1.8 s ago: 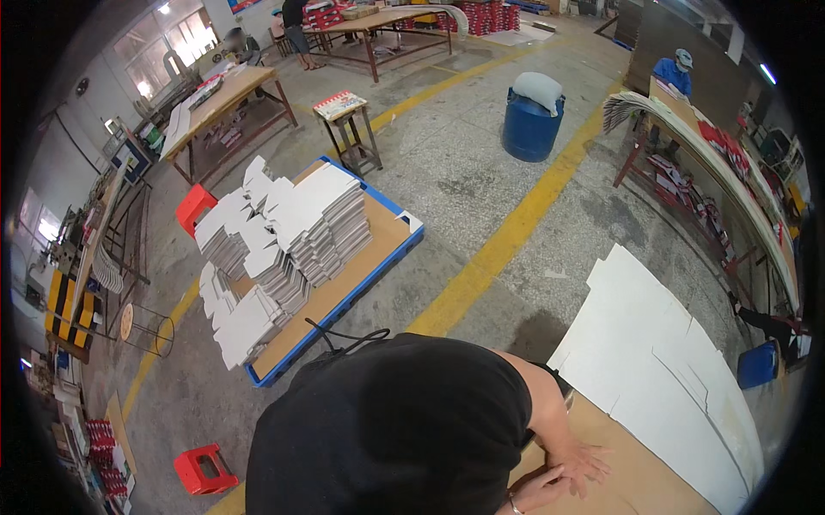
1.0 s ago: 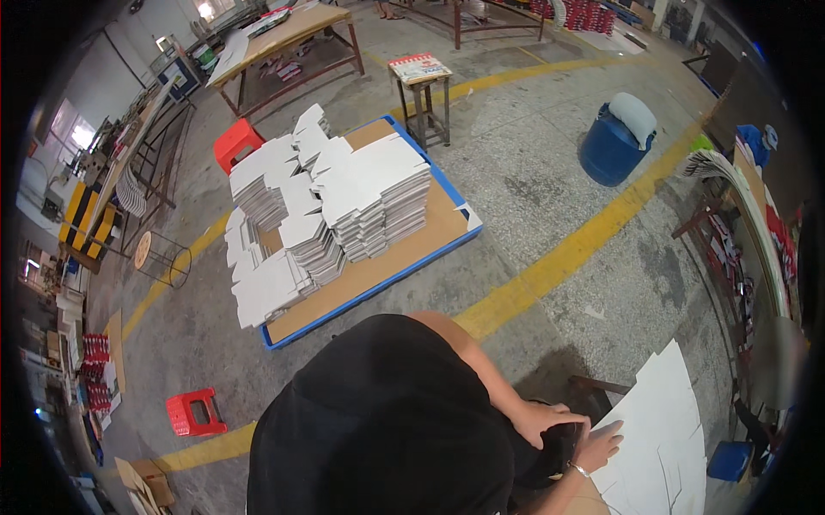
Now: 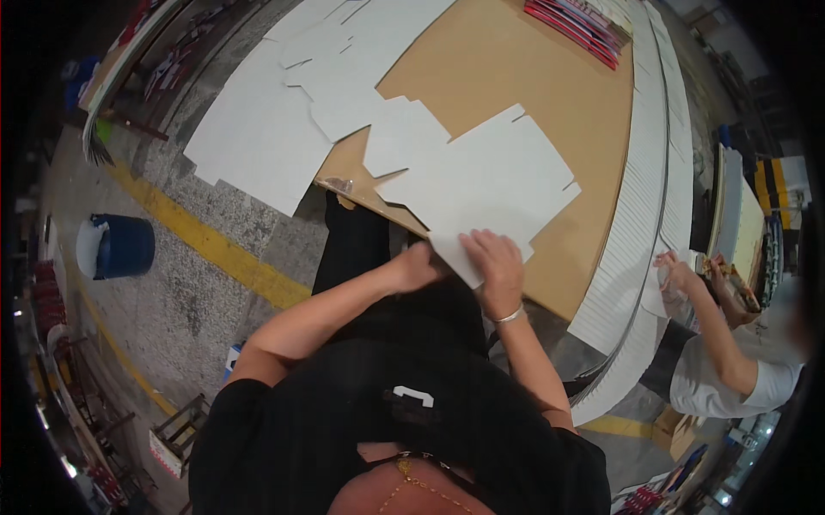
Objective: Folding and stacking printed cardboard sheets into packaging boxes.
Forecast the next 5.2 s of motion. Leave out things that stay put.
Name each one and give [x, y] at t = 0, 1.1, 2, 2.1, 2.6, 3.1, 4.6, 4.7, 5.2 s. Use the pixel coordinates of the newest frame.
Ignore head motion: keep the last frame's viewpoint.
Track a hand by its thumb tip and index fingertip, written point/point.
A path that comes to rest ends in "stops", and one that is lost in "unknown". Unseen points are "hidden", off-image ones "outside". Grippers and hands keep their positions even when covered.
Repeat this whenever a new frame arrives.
red and white cardboard box blank: [464, 174] [487, 218] [501, 188] [489, 165] [479, 183] [499, 193] [508, 204] stops
left hand: [446, 260]/[455, 250] [423, 234]/[451, 218] [460, 275]/[478, 234] [462, 276]/[473, 245] [388, 228]/[404, 202] [418, 194]/[418, 184] [421, 217]/[448, 190] [427, 227]/[449, 195] [440, 221]/[453, 187]
right hand: [482, 265]/[467, 238] [485, 256]/[484, 246] [498, 232]/[509, 214] [492, 231]/[496, 205] [452, 237]/[450, 205] [483, 255]/[479, 228] [476, 256]/[462, 234] [474, 258]/[458, 236] [470, 257]/[465, 229]

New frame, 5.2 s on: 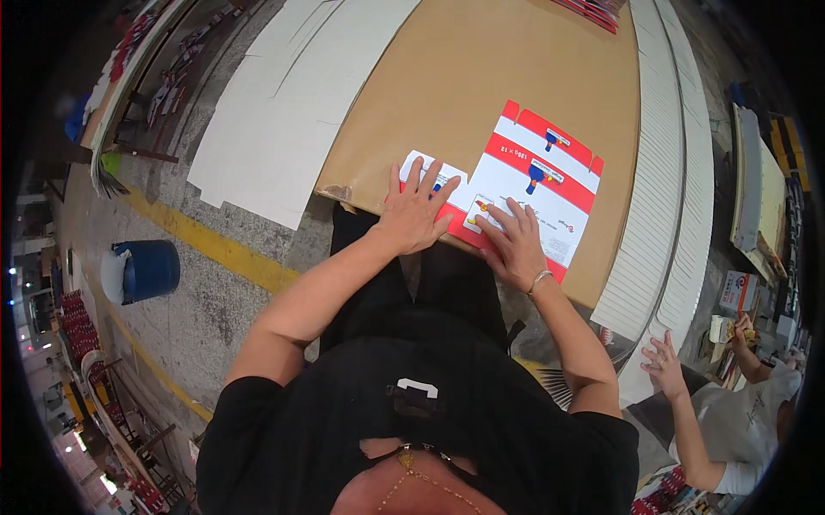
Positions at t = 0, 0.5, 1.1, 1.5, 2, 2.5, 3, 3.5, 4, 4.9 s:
red and white cardboard box blank: [518, 193] [516, 143] [574, 32] [567, 15] hidden hidden hidden hidden hidden hidden
left hand: [450, 216]/[459, 179] [453, 145]/[440, 108] [444, 181]/[438, 134] [441, 189]/[437, 149] [447, 161]/[424, 118] [472, 181]/[470, 135] [431, 199]/[402, 148] [388, 215]/[384, 199] [383, 206]/[384, 209] [278, 245]/[281, 229]
right hand: [485, 250]/[477, 222] [541, 210]/[534, 184] [592, 50]/[599, 52] [562, 15]/[573, 15] [485, 78]/[487, 55] [458, 145]/[440, 129] [501, 137]/[447, 108] [453, 148]/[388, 119] [391, 187]/[346, 156] [333, 163]/[319, 154]

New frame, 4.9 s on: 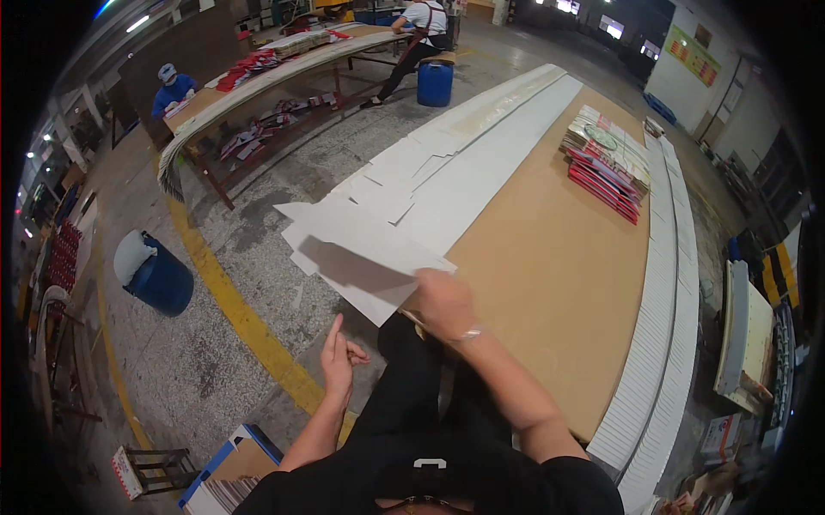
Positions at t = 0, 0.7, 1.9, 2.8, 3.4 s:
red and white cardboard box blank: [367, 251] [543, 331] [548, 338] [521, 348] [533, 357]
left hand: [343, 335]/[346, 323] [513, 372]/[531, 309] [503, 371]/[539, 329] [487, 390]/[508, 369] [502, 390]/[518, 382]
right hand: [427, 290]/[419, 279] [490, 384]/[496, 362] [561, 419]/[559, 398] [553, 427]/[565, 406] [534, 395]/[541, 384]

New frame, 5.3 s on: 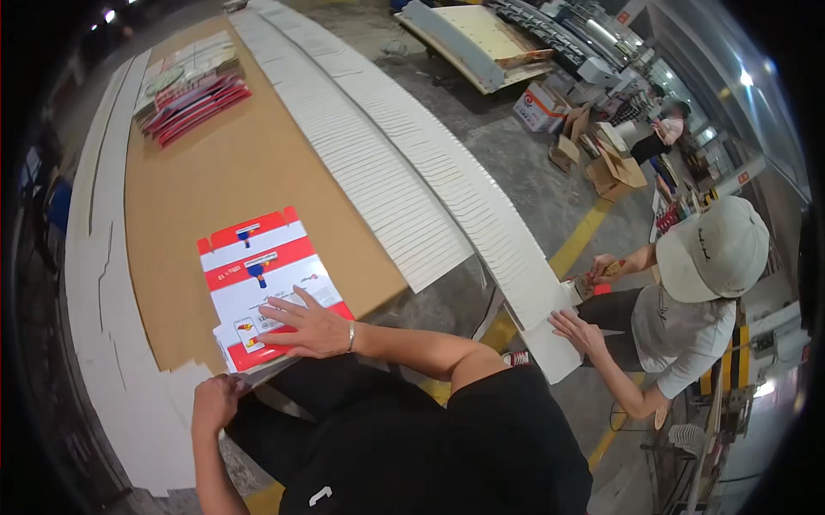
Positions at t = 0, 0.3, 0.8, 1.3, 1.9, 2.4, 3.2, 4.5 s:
red and white cardboard box blank: [262, 303] [284, 295] [294, 292] [306, 291] [300, 285] [302, 283] [218, 166] [206, 137]
left hand: [240, 389]/[238, 381] [233, 369]/[222, 358] [208, 409]/[202, 379] [232, 380]/[219, 372] [275, 355]/[257, 327] [273, 330]/[256, 306] [248, 351]/[231, 330] [249, 359]/[241, 338]
right hand: [290, 355]/[263, 333] [306, 351]/[283, 338] [309, 350]/[287, 325] [314, 345]/[286, 337] [323, 349]/[297, 350] [321, 347]/[295, 332] [249, 150]/[247, 145] [200, 148]/[192, 145]

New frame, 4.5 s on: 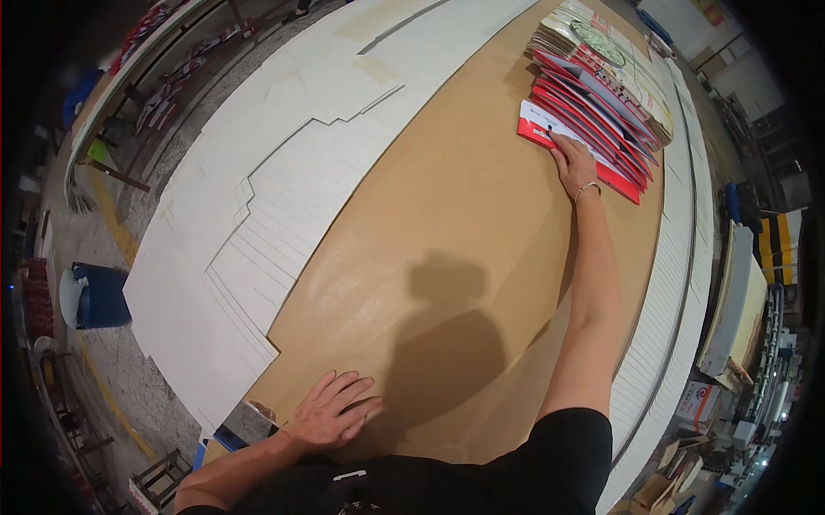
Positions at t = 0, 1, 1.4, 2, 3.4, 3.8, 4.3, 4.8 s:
red and white cardboard box blank: [567, 144] [556, 134] [568, 124] [562, 118] hidden hidden hidden hidden
red and white cardboard box blank: [200, 335] [200, 335] [200, 335] [200, 335] [176, 320] [310, 400] [410, 411] [422, 417]
left hand: [359, 420]/[377, 402] [541, 151]/[540, 124] [484, 292]/[494, 254] [490, 294]/[503, 262] [274, 444]/[276, 424] [257, 408]/[275, 391] [360, 441]/[373, 409] [356, 469]/[394, 446]
right hand: [554, 148]/[552, 132] [555, 144]/[569, 136] [567, 130]/[590, 111] [583, 123]/[593, 102] [199, 392]/[173, 359] [468, 502]/[441, 509] [418, 495]/[400, 481] [482, 489]/[464, 480]

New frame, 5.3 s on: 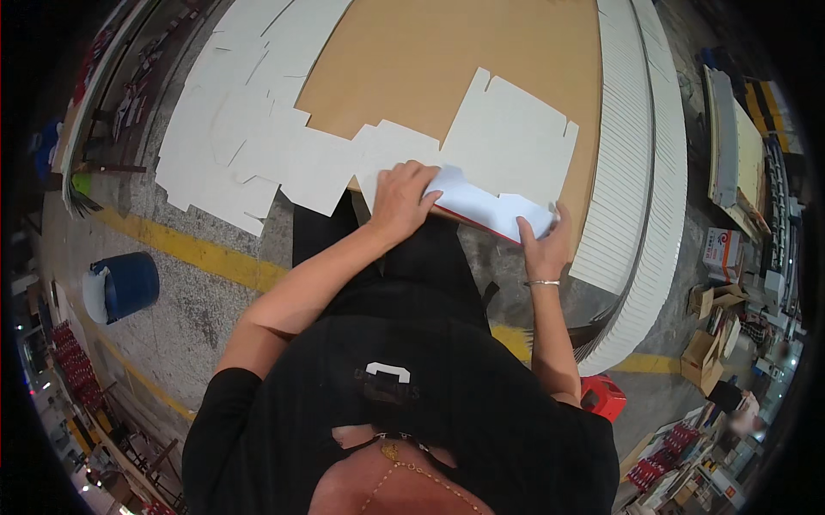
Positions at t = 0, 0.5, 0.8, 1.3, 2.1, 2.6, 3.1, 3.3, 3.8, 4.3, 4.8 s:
red and white cardboard box blank: [458, 174] [458, 175] [459, 174] [469, 181] [442, 153] [473, 157] [465, 156] [466, 151] [488, 153] [488, 153] [492, 146]
left hand: [434, 200]/[433, 190] [404, 191]/[434, 168] [424, 212]/[453, 190] [432, 226]/[442, 187] [356, 186]/[361, 170] [388, 172]/[389, 148] [340, 153]/[328, 114] [348, 130]/[332, 118] [405, 188]/[424, 150] [414, 183]/[422, 146] [438, 152]/[436, 116]
right hand: [524, 219]/[549, 205] [473, 210]/[468, 194] [451, 233]/[453, 239] [472, 204]/[478, 203] [437, 200]/[429, 168] [465, 213]/[458, 184] [465, 215]/[460, 181] [467, 215]/[459, 183] [465, 211]/[444, 192] [458, 210]/[445, 184] [459, 212]/[450, 180]

